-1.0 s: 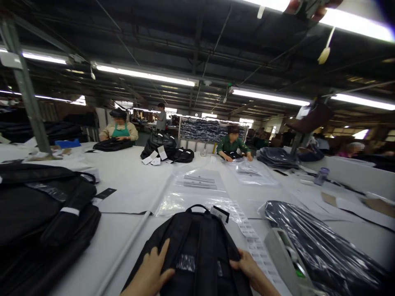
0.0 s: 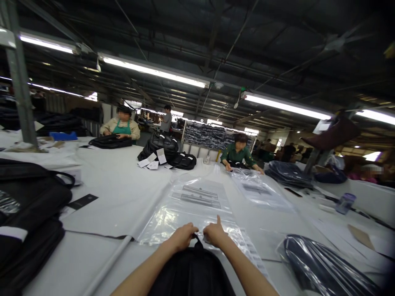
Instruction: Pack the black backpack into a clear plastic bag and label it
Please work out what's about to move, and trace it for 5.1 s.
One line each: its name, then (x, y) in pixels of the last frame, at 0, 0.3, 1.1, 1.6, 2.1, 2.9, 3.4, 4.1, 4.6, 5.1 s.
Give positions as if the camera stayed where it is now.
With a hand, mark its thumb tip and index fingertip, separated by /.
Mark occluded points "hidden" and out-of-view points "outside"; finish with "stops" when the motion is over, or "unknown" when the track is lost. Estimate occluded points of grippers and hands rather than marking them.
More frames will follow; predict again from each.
black backpack: (191, 281) (188, 292) outside outside outside outside outside outside outside outside
barcode hang tag: (210, 239) (228, 244) outside (186, 284) outside (174, 291) (173, 292) outside outside outside
left hand: (193, 237)/(197, 237) (195, 238)/(197, 242) (180, 239)/(184, 229) (186, 274)/(188, 280) (159, 291)/(167, 259) outside/(168, 277) outside/(161, 278) outside/(152, 281) outside/(158, 281) (185, 293)/(182, 278)
right hand: (210, 237)/(205, 237) (223, 236)/(214, 228) (200, 279)/(198, 258) (192, 271)/(196, 275) outside (175, 286)/(174, 292) (179, 288)/outside (198, 289)/(195, 295) outside outside

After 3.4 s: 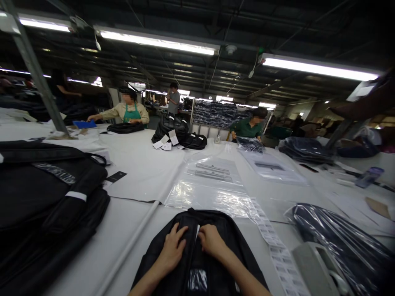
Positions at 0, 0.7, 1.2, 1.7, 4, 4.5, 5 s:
black backpack: (197, 271) (197, 271) (193, 294) (208, 271) outside stops
barcode hang tag: (197, 234) (197, 238) (197, 238) (204, 244) (210, 236) stops
left hand: (182, 242)/(186, 228) (179, 242)/(179, 229) (183, 238)/(186, 228) (205, 238)/(203, 229) unknown
right hand: (201, 234)/(201, 242) (216, 235)/(214, 239) (234, 248)/(234, 244) (230, 239)/(222, 244) (215, 277)/(220, 253) (218, 280)/(222, 254) (220, 279)/(224, 255)

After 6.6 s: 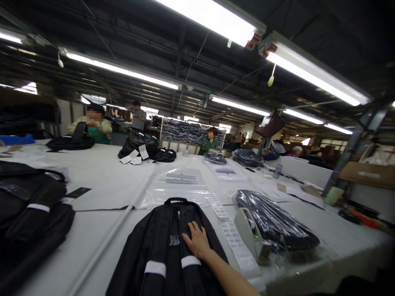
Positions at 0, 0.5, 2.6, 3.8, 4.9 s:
black backpack: (172, 255) (173, 256) (178, 205) (178, 210) (178, 210)
right hand: (184, 234)/(188, 224) (184, 235)/(188, 225) (181, 213)/(178, 211) (193, 195)/(192, 196) (195, 196)/(193, 200)

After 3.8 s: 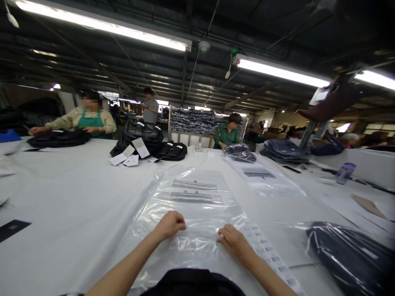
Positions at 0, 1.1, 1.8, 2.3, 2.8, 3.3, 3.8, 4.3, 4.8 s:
left hand: (184, 227)/(182, 230) (176, 211)/(176, 216) (173, 202)/(171, 209) (171, 193)/(171, 198) (171, 214)/(174, 219) (184, 248)/(180, 222) (178, 221)/(180, 216) (178, 193)/(178, 200) (180, 205)/(176, 207)
right hand: (219, 237)/(218, 237) (224, 243)/(222, 251) (217, 242)/(217, 248) (224, 226)/(222, 233) (225, 226)/(226, 230) (236, 256)/(231, 243) (228, 216)/(225, 219) (220, 203)/(217, 209) (221, 228)/(228, 231)

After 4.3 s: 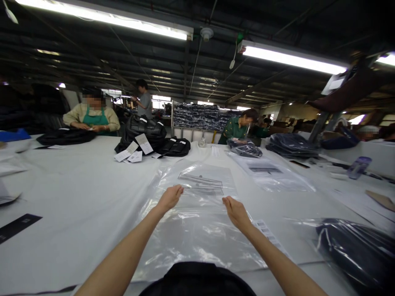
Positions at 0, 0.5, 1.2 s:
left hand: (182, 188)/(183, 195) (184, 200)/(180, 202) (157, 200)/(157, 204)
right hand: (225, 199)/(223, 204) (227, 223)/(234, 226) (252, 217)/(252, 219)

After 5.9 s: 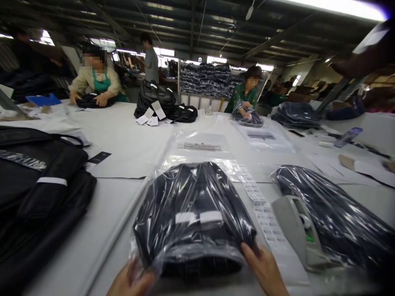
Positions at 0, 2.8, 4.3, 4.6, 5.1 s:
black backpack: (194, 218) (192, 244) (191, 227) stops
clear plastic bag: (194, 215) (197, 251) (192, 239) stops
left hand: (151, 270)/(150, 257) outside (174, 264)/(192, 263) (170, 275)/(189, 275) (175, 282)/(193, 279)
right hand: (245, 248)/(243, 245) outside (210, 262)/(205, 244) (212, 263)/(209, 253) outside

